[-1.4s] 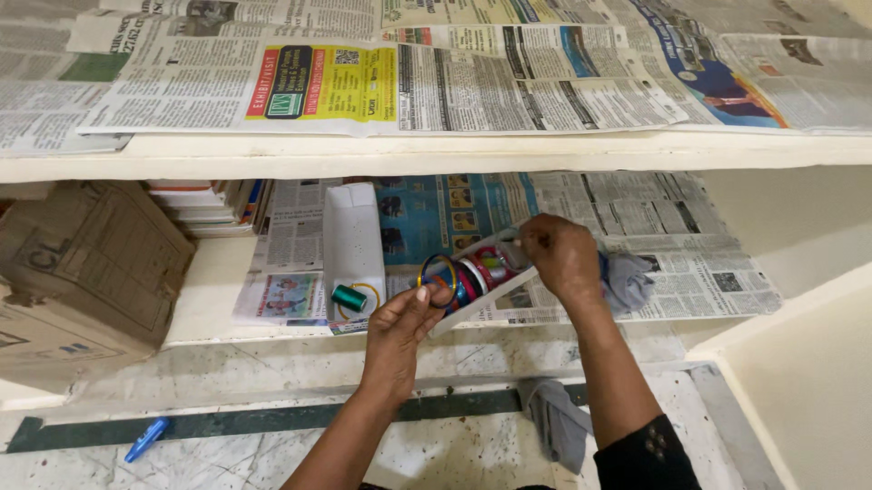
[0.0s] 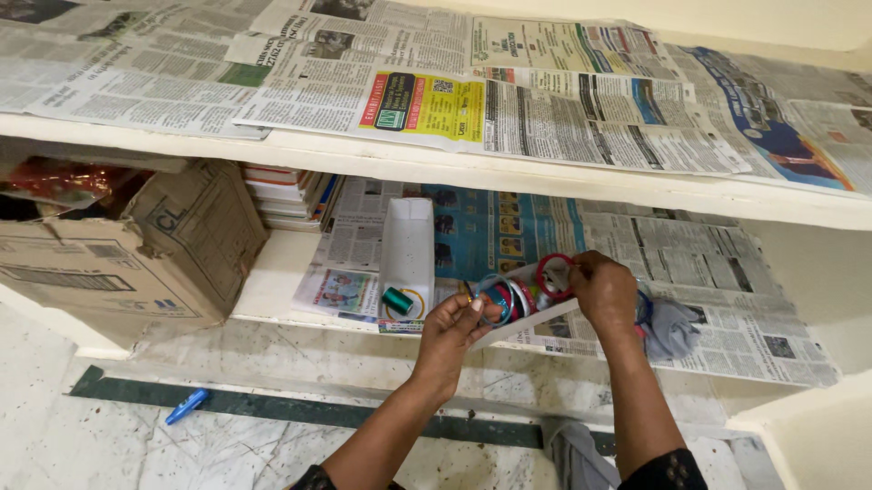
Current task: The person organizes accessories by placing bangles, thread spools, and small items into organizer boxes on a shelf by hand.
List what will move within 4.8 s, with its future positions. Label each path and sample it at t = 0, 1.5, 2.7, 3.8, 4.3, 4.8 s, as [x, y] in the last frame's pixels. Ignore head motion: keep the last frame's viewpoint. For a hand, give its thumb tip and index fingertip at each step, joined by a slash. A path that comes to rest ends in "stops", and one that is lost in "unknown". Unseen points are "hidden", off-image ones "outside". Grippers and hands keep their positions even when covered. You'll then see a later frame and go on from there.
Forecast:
yellow bangle: [470, 295] [465, 295] [466, 295] [482, 293] [489, 296] [496, 303]
red bangle: [555, 274] [530, 295] stops
right hand: [573, 268]/[576, 259] [545, 286]/[540, 286] [551, 278]/[554, 278] [541, 281]/[539, 271] [547, 288]/[548, 279] [560, 284]/[553, 273]

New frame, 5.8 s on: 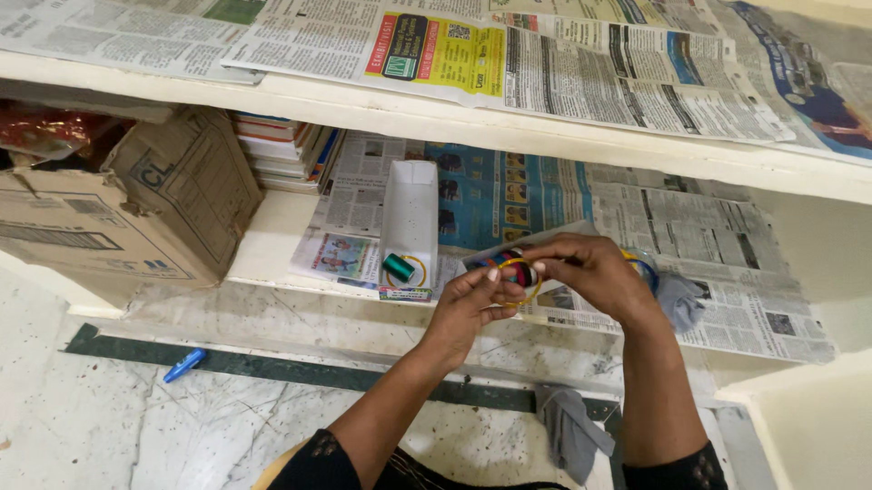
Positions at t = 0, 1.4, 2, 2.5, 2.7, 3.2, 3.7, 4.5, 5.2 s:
green thread spool: [398, 267] [398, 267] [392, 242] [446, 225] [471, 217] [546, 194] [588, 239] [582, 238] [566, 248]
white box of colorful bangles: [529, 256] [513, 270] [530, 256] [521, 257] [520, 259] [516, 261] [521, 262] [522, 262] [520, 270]
yellow bangle: [407, 272] [407, 272] [407, 272] [403, 269] [402, 268] [503, 212] [559, 247] [555, 243] hidden
left hand: [491, 273]/[511, 276] [502, 330]/[492, 285] [502, 353]/[495, 311] [503, 339]/[502, 286] [500, 342]/[503, 291] [508, 341]/[505, 294] [509, 343]/[503, 296] stops
right hand: [538, 271]/[526, 255] [542, 251]/[540, 240] [395, 254]/[397, 239] [398, 258]/[400, 248] [401, 246]/[397, 241] [527, 210]/[527, 195] [571, 238]/[577, 231] [566, 240]/[571, 235] [553, 253]/[557, 246]

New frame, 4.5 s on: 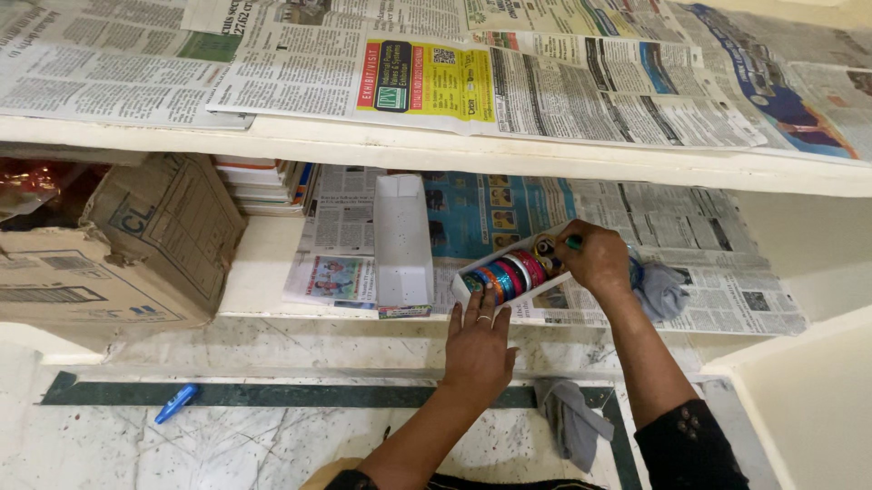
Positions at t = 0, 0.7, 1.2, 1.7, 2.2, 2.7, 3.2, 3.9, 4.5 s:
green thread spool: [574, 242] [558, 252] [550, 286] [521, 299] [501, 293] [530, 361] [476, 294] [454, 288] [486, 308]
white box of colorful bangles: [518, 271] [515, 278] [542, 273] [540, 294] stops
left hand: [513, 353]/[503, 307] [517, 355]/[505, 309] [511, 315]/[509, 275] [502, 311]/[504, 291] [480, 294]/[488, 295] [522, 342]/[518, 352] [457, 281]/[459, 292] [437, 278]/[440, 289] [462, 294]/[466, 300]
right hand: [559, 245]/[562, 240] [545, 257]/[549, 251] [542, 297]/[532, 270] [534, 328]/[514, 334] [523, 357]/[517, 352] [609, 299]/[592, 309] [527, 358]/[522, 361] [760, 381]/[828, 385] [530, 324]/[514, 340]

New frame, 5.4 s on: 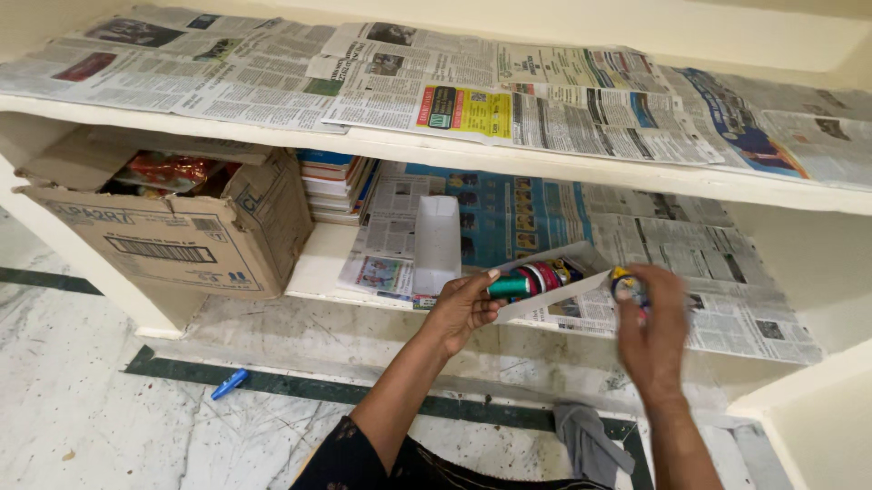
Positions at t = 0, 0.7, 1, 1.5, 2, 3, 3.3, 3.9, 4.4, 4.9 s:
green thread spool: [508, 287] [535, 327] [521, 297] [522, 308] [549, 322] [528, 315] [538, 332] [529, 309] [545, 308] [548, 345]
left hand: [493, 273]/[496, 283] [523, 310]/[521, 322] [508, 287]/[508, 298] [519, 303]/[512, 292] [536, 334]/[544, 320] [520, 314]/[521, 293] [522, 328]/[525, 307] [522, 312]/[521, 289] [537, 326]/[538, 305] [529, 347]/[534, 324]
right hand: [628, 298]/[635, 270] [564, 292]/[563, 302] [521, 323]/[522, 328] [546, 325]/[538, 328] [549, 322]/[541, 314] [559, 329]/[550, 328] [568, 318]/[562, 325] [557, 334]/[551, 336] [549, 331]/[547, 336] [554, 314]/[549, 318]

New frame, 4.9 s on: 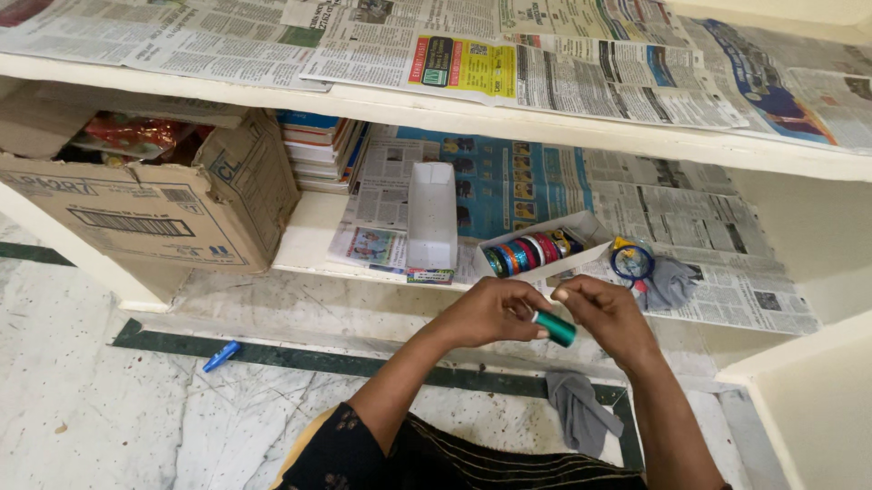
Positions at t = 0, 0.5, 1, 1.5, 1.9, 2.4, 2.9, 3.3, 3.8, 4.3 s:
green thread spool: [555, 328] [532, 288] [549, 289] [550, 310] [627, 248] [550, 274] [536, 278] [554, 292] [539, 276] [546, 285]
left hand: [535, 330]/[541, 306] [529, 294]/[526, 271] [542, 308]/[543, 290] [536, 322]/[539, 300] [530, 285]/[523, 262] [540, 271]/[543, 266] [532, 276]/[525, 268] [546, 297]/[549, 282] [537, 281]/[531, 267] [543, 296]/[543, 271]
right hand: [561, 295]/[555, 299] [551, 321]/[547, 327] [548, 317]/[544, 324] [574, 295]/[574, 278] [627, 255]/[630, 238] [549, 283]/[553, 252] [551, 284]/[548, 278] [551, 297]/[550, 308] [569, 280]/[566, 257] [555, 293]/[550, 282]

